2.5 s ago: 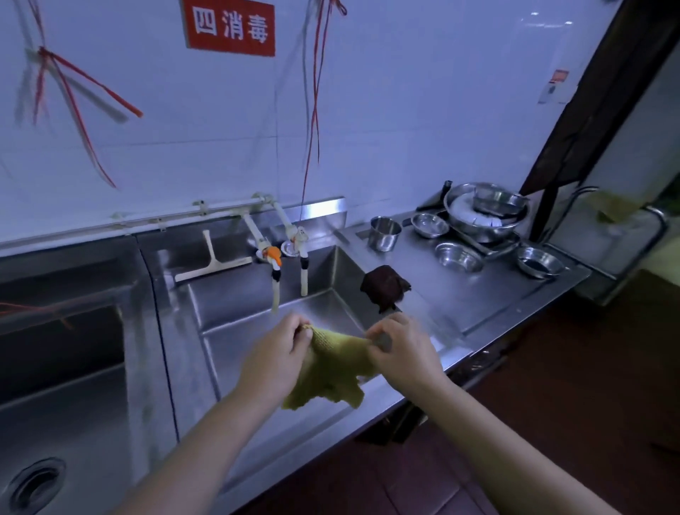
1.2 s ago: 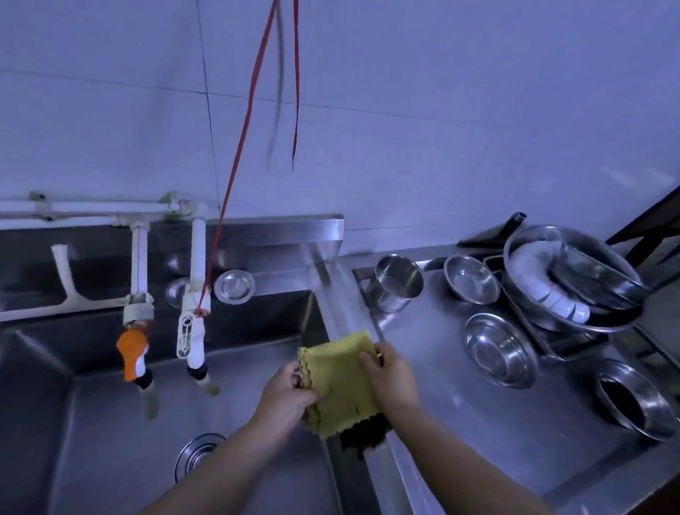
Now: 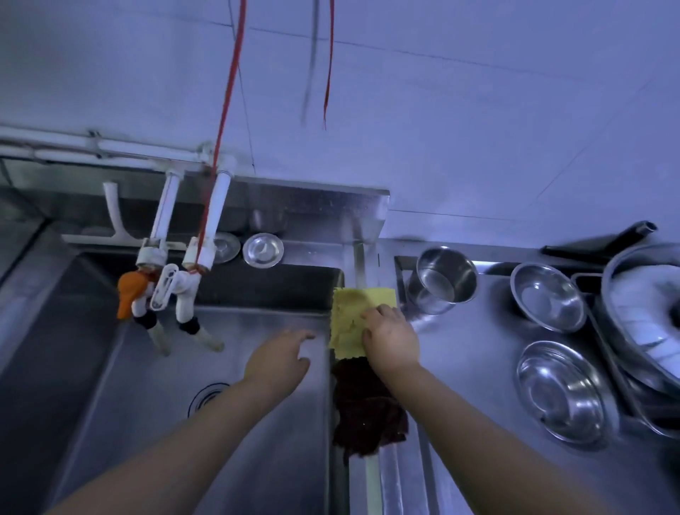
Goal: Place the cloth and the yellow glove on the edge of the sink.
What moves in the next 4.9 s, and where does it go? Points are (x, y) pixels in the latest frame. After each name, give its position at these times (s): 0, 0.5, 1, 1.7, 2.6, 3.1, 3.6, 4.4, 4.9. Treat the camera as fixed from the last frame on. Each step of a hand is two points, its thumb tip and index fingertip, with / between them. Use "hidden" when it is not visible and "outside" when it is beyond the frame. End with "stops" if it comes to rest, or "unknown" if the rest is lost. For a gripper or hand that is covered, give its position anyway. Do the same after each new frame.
white soap bottle with pink pump: hidden hidden outside outside outside outside outside outside (300, 308)
left hand: (306, 354)/(313, 328) outside unknown
right hand: (376, 326)/(366, 313) (107, 446)/(114, 436) outside unknown

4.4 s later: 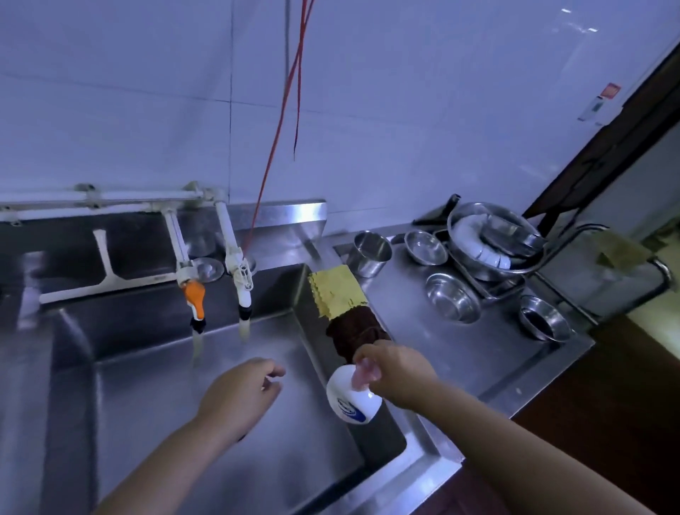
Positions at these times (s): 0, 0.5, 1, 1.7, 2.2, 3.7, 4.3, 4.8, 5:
white soap bottle with pink pump: (354, 393) (308, 282) (285, 241) (284, 240) (282, 240) hidden hidden hidden hidden
left hand: (278, 379)/(285, 368) (281, 323)/(284, 312) (300, 295)/(303, 286) (310, 290)/(313, 282) (296, 311)/(296, 302) unknown
right hand: (371, 373)/(354, 359) (324, 254)/(308, 250) (297, 223)/(288, 223) (305, 223)/(286, 212) (284, 214)/(287, 211) unknown

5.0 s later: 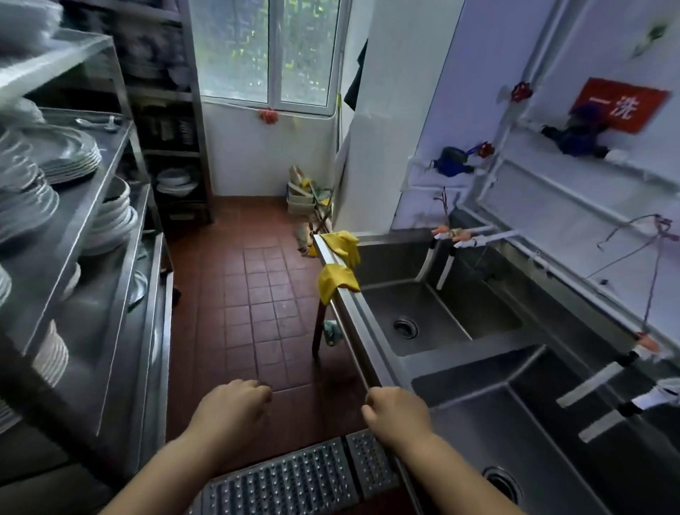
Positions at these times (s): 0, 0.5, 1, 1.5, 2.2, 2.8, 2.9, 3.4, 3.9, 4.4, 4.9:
yellow rubber glove: (337, 280) (337, 280) (337, 280) (339, 279) (335, 241) (334, 245) (334, 246) (333, 237) (369, 281) (383, 425) outside
yellow rubber glove: (341, 246) (341, 246) (341, 246) (341, 246) (341, 246) (344, 241) (344, 244) (353, 240) (400, 294) (424, 481) outside
left hand: (269, 405)/(268, 396) (287, 279)/(290, 275) (326, 246)/(330, 246) (341, 253)/(339, 255) (348, 224)/(349, 225) (337, 224)/(344, 223) (336, 226)/(346, 225) (351, 221)/(353, 223) (391, 266)/(398, 270) (414, 429)/(430, 444) outside
right hand: (365, 400)/(369, 402) (364, 292)/(366, 299) (372, 258)/(372, 264) (374, 257)/(373, 264) (376, 255)/(376, 261) (359, 237)/(359, 244) (358, 233)/(357, 240) (361, 242)/(359, 247) (370, 312)/(359, 314) outside outside

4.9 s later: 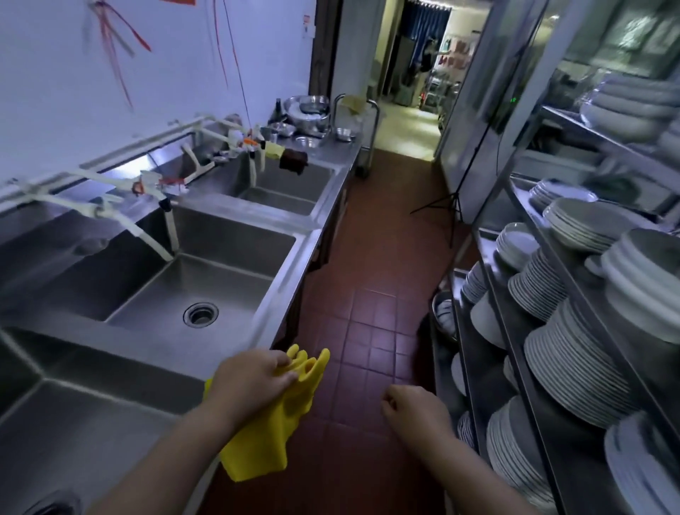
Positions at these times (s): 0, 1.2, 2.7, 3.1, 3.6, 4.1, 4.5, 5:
yellow rubber glove: (271, 419) (365, 211) (323, 131) (280, 100) (258, 108) (254, 115) (246, 104) (249, 110)
yellow rubber glove: (297, 363) (369, 207) (313, 137) (270, 99) (247, 103) (244, 112) (235, 99) (241, 105)
left hand: (299, 368)/(292, 359) (379, 190)/(374, 190) (324, 127)/(321, 123) (268, 84)/(265, 86) (230, 86)/(233, 86) (233, 93)/(238, 101) (228, 85)/(228, 95) (243, 96)/(241, 99)
right hand: (383, 396)/(385, 399) (406, 204)/(405, 210) (334, 123)/(331, 120) (293, 93)/(294, 94) (268, 93)/(271, 96) (260, 101)/(262, 101) (251, 86)/(253, 86) (254, 97)/(256, 98)

